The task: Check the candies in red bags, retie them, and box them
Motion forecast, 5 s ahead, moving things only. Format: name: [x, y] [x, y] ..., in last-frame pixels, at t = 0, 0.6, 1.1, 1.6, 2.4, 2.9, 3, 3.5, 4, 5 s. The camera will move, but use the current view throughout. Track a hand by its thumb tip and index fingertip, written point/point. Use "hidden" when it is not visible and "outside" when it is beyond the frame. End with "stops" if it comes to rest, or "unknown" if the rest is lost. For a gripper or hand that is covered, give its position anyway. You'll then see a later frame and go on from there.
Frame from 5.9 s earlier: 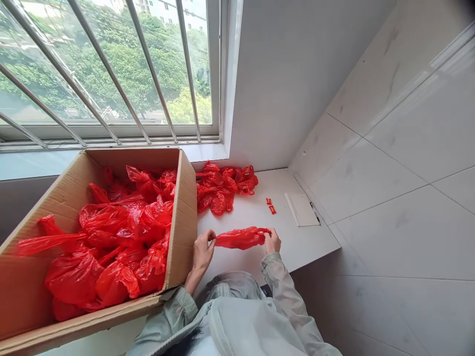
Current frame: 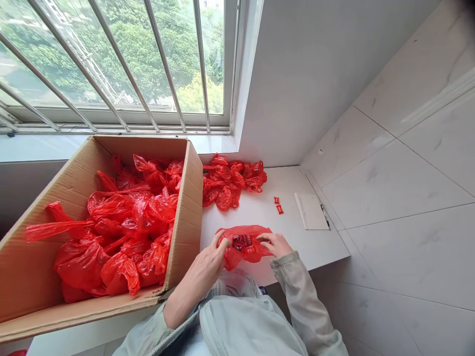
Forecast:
red plastic candy bag: [246, 244] [251, 238] [244, 243] [244, 240] [235, 271] [233, 261] [221, 265] [239, 270] [239, 241] [243, 239]
left hand: [219, 259]/[231, 252] [226, 255]/[228, 259] [231, 261]/[224, 234] [226, 245]/[223, 234] [240, 242]/[237, 267] [249, 272]/[252, 271] [245, 275]/[252, 270] [239, 258]/[243, 264] [210, 254]/[205, 272] [230, 255]/[227, 255]
right hand: [266, 237]/[263, 233] [277, 232]/[276, 236] [271, 237]/[273, 242] [272, 238]/[271, 242] [246, 238]/[242, 238] [254, 257]/[246, 248] [253, 248]/[233, 243] [239, 247]/[238, 258] [283, 225]/[277, 229] [266, 234]/[268, 233]

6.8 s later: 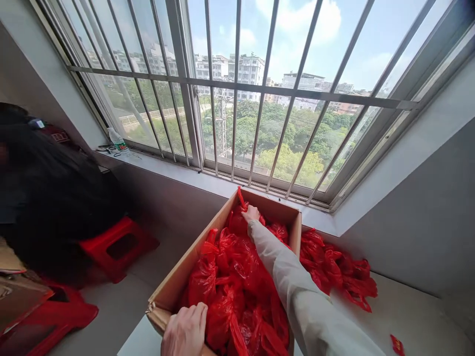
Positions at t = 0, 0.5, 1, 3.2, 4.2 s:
red plastic candy bag: [203, 277] [204, 294] [199, 291] [203, 292] hidden
red plastic candy bag: [223, 318] [223, 318] [224, 314] [240, 325] [214, 315]
left hand: [199, 310]/[206, 312] [205, 287]/[207, 277] [218, 273]/[217, 262] [233, 323]/[237, 309] [223, 277]/[229, 265]
right hand: [241, 212]/[245, 209] [239, 322]/[225, 287] [240, 299]/[234, 300] outside [234, 324]/[231, 325]

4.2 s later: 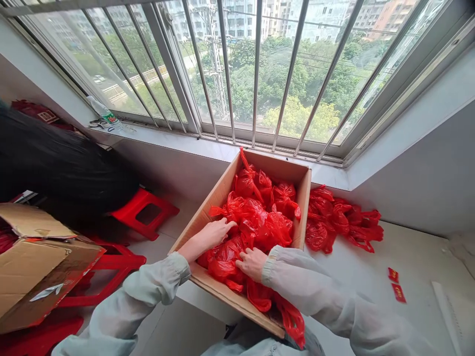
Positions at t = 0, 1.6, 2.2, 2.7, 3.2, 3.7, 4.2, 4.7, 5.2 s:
red plastic candy bag: [246, 184] [246, 184] [246, 184] [246, 184] [246, 179] [250, 177] [250, 177] [258, 170] [255, 180]
red plastic candy bag: [285, 199] [285, 199] [285, 199] [285, 199] [285, 199] [285, 199] [276, 196] [291, 180] [275, 190]
red plastic candy bag: [246, 215] [238, 221] [241, 221] [245, 217] [242, 214] stops
left hand: [230, 234]/[234, 224] [238, 213]/[237, 207] [243, 215]/[242, 208] [247, 230]/[249, 223] [250, 188]/[250, 181] [255, 187]/[256, 180] [248, 177]/[245, 173] [259, 165]/[257, 159] [248, 187]/[252, 182]
right hand: [243, 268]/[241, 268] [272, 224]/[271, 217] unknown

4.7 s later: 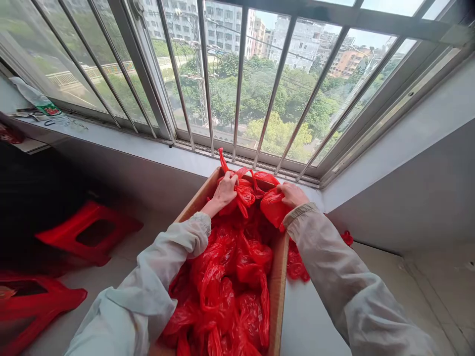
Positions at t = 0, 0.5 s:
red plastic candy bag: [239, 194] [235, 208]
red plastic candy bag: [273, 204] [256, 215]
left hand: [241, 188]/[239, 181] [227, 217]/[231, 209]
right hand: [277, 197]/[276, 195] [255, 228]/[251, 216]

